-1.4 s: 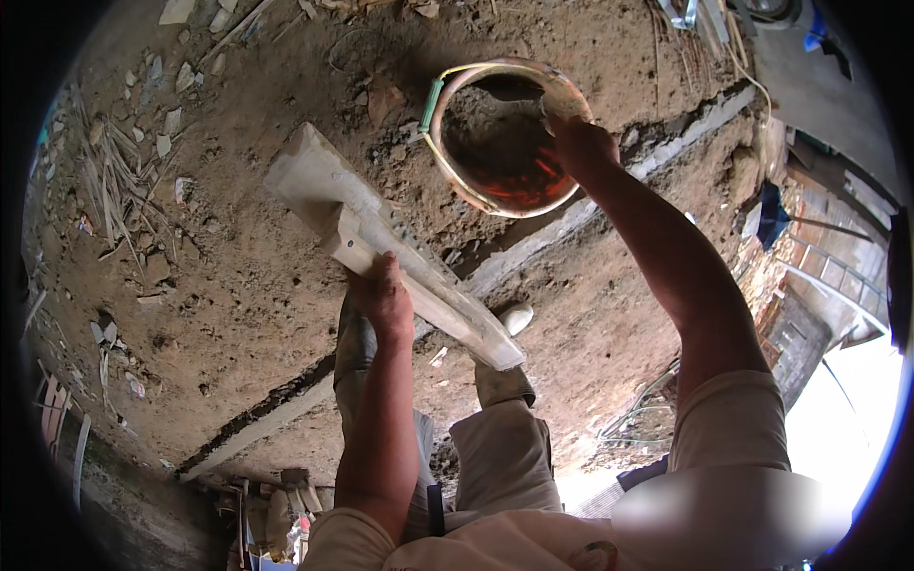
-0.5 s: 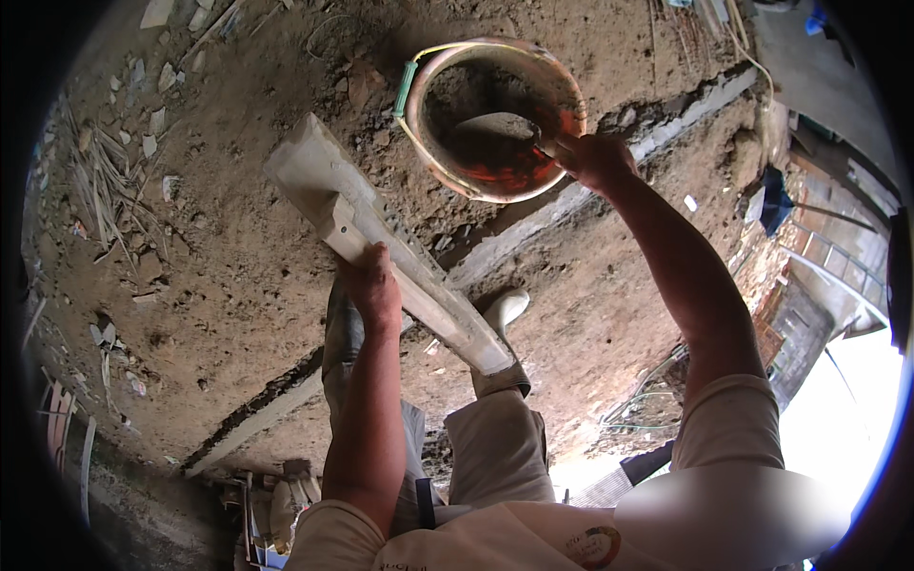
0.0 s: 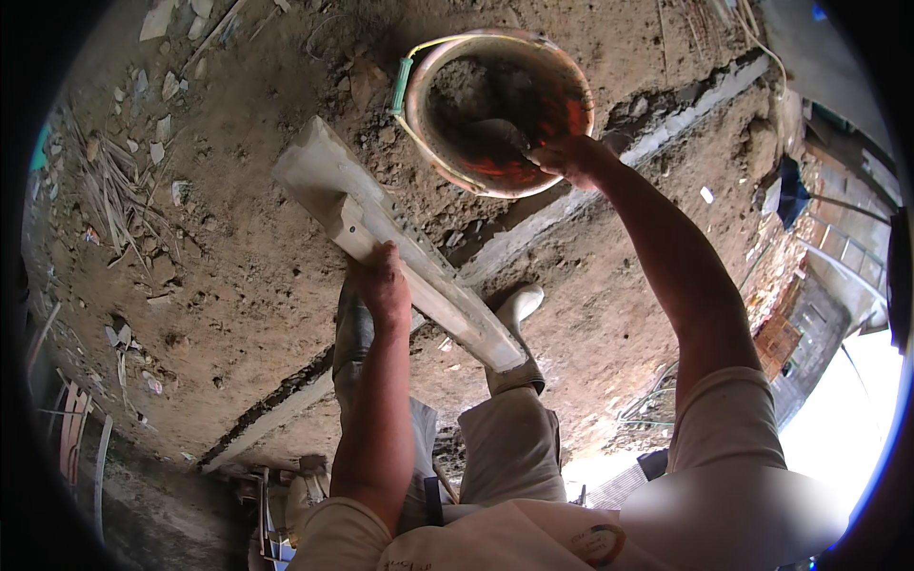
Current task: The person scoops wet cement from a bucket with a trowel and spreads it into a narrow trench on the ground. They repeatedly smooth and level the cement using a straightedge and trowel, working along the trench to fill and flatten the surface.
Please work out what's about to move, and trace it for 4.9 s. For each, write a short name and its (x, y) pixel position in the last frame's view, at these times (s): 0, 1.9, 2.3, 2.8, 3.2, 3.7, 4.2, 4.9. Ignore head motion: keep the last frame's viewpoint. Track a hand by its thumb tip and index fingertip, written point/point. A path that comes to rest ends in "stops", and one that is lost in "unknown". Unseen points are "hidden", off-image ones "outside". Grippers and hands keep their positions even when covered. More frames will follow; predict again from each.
steel trowel with wooden handle: (500, 136) (587, 187) (498, 117) (492, 141) (475, 148) (551, 251) (507, 277) (508, 269)
long wooden float (straightedge) with handle: (391, 248) (400, 262) (393, 253) (384, 225) (379, 247) (398, 280) (398, 283) (404, 288)
left hand: (388, 245)/(357, 234) (400, 261)/(372, 240) (398, 251)/(367, 232) (388, 228)/(354, 208) (380, 243)/(351, 219) (398, 275)/(376, 252) (399, 279)/(378, 259) (407, 286)/(384, 264)
right hand: (537, 166)/(538, 157) (573, 278)/(590, 261) (550, 153)/(545, 135) (536, 170)/(534, 160) (526, 207)/(521, 211) (524, 316)/(527, 309) (467, 321)/(479, 320) (500, 318)/(507, 314)

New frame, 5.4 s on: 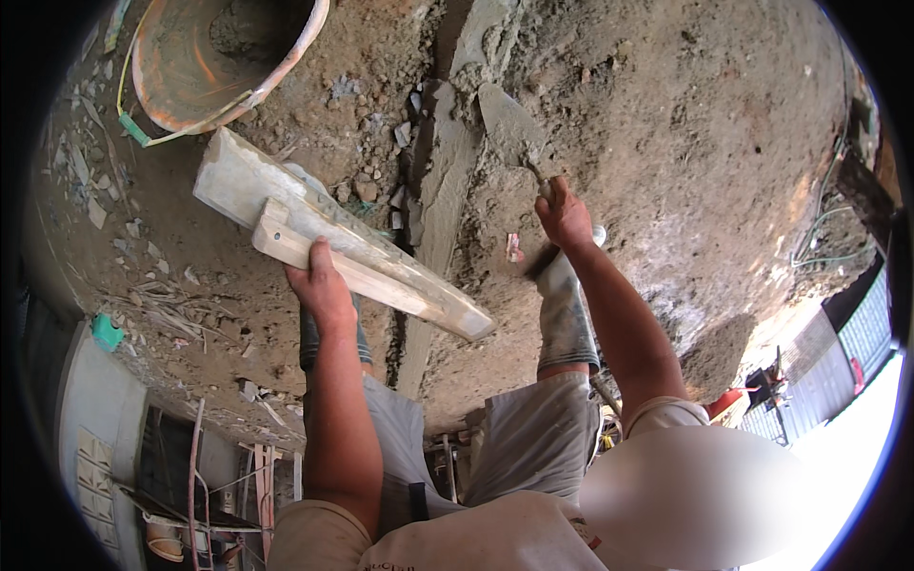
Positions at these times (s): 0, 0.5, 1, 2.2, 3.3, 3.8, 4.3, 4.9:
steel trowel with wooden handle: (514, 130) (513, 133) (504, 131) (500, 86) (477, 126) (494, 98) (511, 55) (474, 219)
right hand: (537, 203)/(549, 193) (540, 207)/(552, 193) (539, 205)/(545, 188) (550, 139)/(562, 129) (537, 178)/(550, 165) (531, 148)/(545, 140) (545, 109)/(561, 105) (527, 248)/(532, 235)

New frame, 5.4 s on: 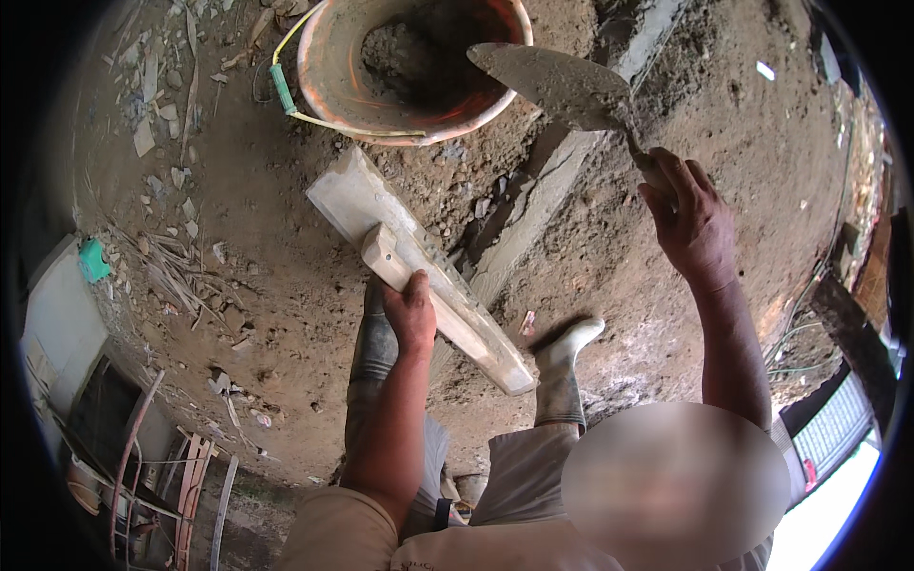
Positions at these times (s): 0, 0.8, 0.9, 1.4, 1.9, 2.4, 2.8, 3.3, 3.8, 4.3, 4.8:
steel trowel with wooden handle: (571, 91) (404, 81) (401, 81) (531, 114) (576, 230) (571, 233) (531, 243) (567, 190) (529, 250) (531, 231) (550, 241)
long wooden float (straightedge) with handle: (416, 273) (391, 258) (389, 261) (396, 261) (406, 267) (409, 273) (418, 279) stops
left hand: (420, 275)/(394, 255) (390, 258)/(368, 249) (392, 257)/(370, 250) (391, 260)/(372, 249) (403, 266)/(385, 250) (409, 273)/(387, 259) (420, 282)/(397, 266) stops
right hand: (648, 185)/(653, 154) (445, 94)/(457, 91) (446, 96)/(458, 92) (593, 202)/(600, 172) (598, 289)/(608, 272) (582, 285)/(593, 281) (555, 290)/(567, 285) (585, 247)/(596, 244) (568, 291)/(576, 283) (559, 277)/(569, 272) (563, 292)/(575, 289)

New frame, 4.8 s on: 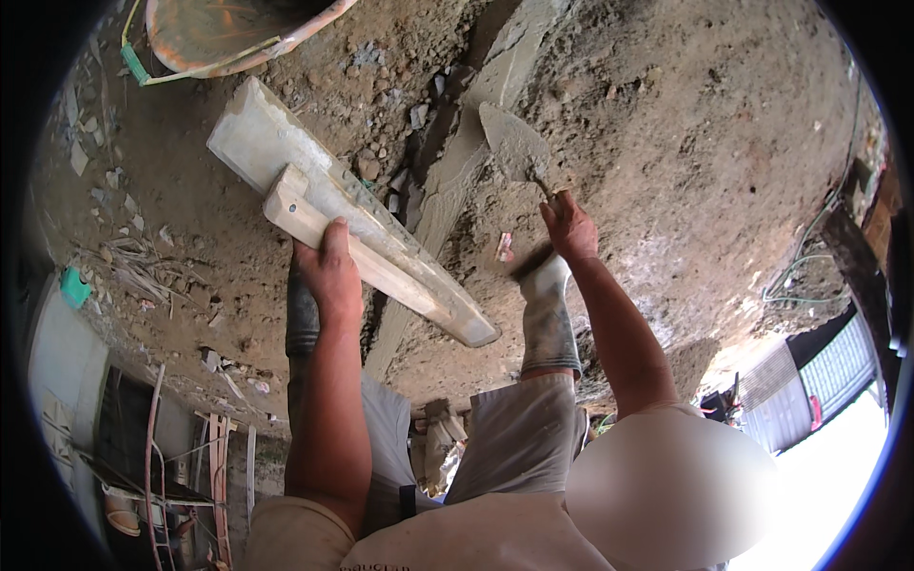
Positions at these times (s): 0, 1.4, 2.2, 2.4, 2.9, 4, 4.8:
steel trowel with wooden handle: (516, 147) outside outside outside (712, 141) (536, 105) (561, 89)
long wooden float (straightedge) with handle: (341, 217) (320, 203) (312, 204) (327, 204) (335, 210) (347, 220) (345, 218)
left hand: (336, 219)/(314, 202) (318, 203)/(295, 190) (286, 205)/(278, 192) (293, 202)/(282, 185) (304, 206)/(293, 190) (322, 216)/(304, 196) (324, 213)/(306, 196)
right hand: (539, 208)/(554, 204) outside (343, 23)/outside (466, 137)/(489, 99) (584, 177)/(620, 180) (546, 165)/(558, 161) (570, 155)/(581, 158)

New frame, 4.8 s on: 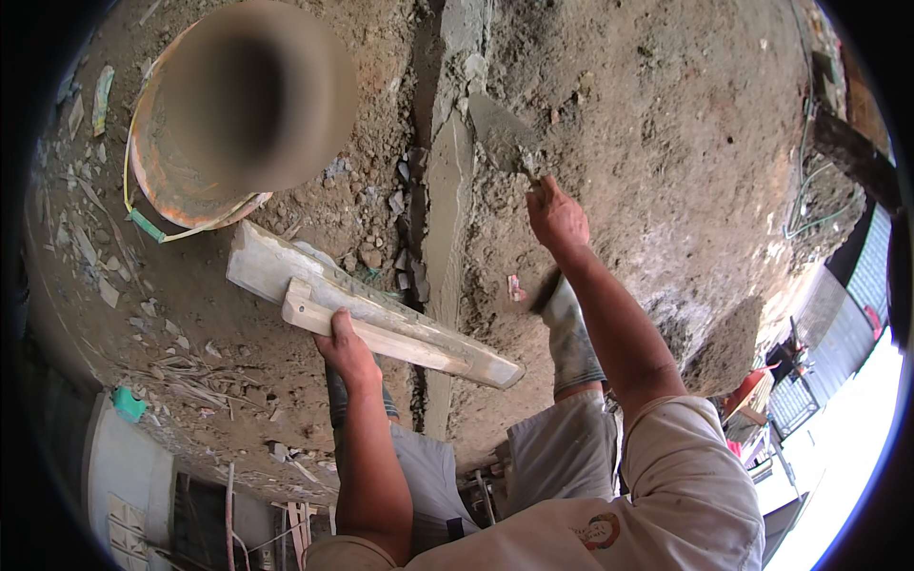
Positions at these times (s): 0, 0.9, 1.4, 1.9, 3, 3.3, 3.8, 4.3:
steel trowel with wooden handle: (504, 137) (485, 103) (508, 113) (517, 117) (522, 113) (524, 111) (506, 126) (483, 100)
right hand: (532, 194)/(544, 191) (522, 157)/(533, 151) (539, 174)/(550, 169) (553, 169)/(565, 165) (561, 164)/(565, 155) (559, 163)/(567, 150) (545, 183)/(550, 170) (525, 154)/(538, 147)

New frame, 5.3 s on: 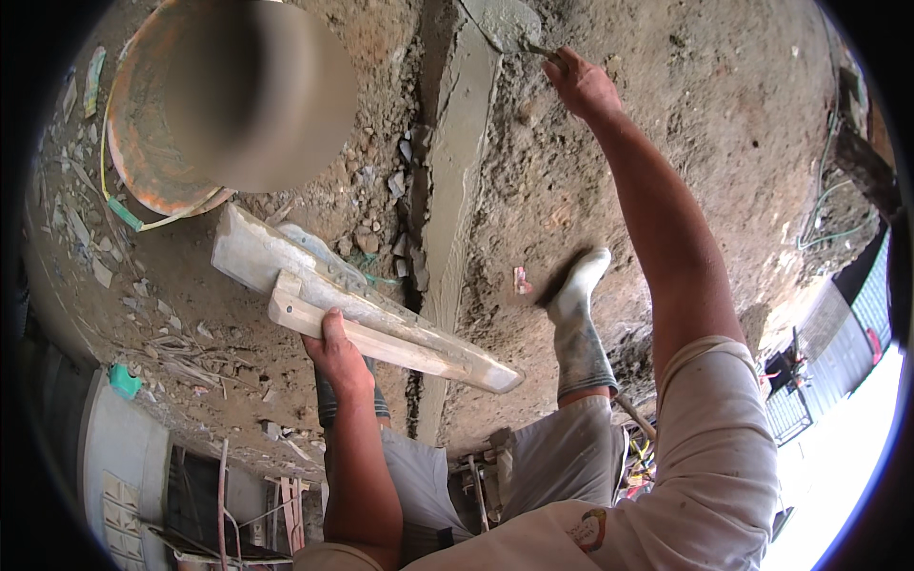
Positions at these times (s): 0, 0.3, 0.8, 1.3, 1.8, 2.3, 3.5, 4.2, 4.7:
steel trowel with wooden handle: (506, 24) (472, 185) (489, 55) (210, 63) (246, 82) (237, 122) (556, 44) (496, 87) outside
long wooden float (straightedge) with handle: (351, 305) (352, 301) (352, 292) (322, 282) (307, 292) (308, 291) (346, 298) (354, 300) (356, 298)
left hand: (331, 310)/(314, 295) (330, 306)/(316, 292) (334, 294)/(318, 280) (316, 289)/(300, 277) (299, 291)/(293, 283) (298, 291)/(298, 284) (316, 298)/(305, 280) (327, 303)/(312, 287) (330, 304)/(315, 290)
right hand: (546, 69)/(559, 64) (528, 215)/(536, 204) (580, 170)/(587, 127) (252, 38)/(258, 32) (280, 48)/(298, 39) (272, 84)/(291, 69) (527, 119)/(550, 109) (536, 148)/(549, 136) (566, 31)/(575, 22)

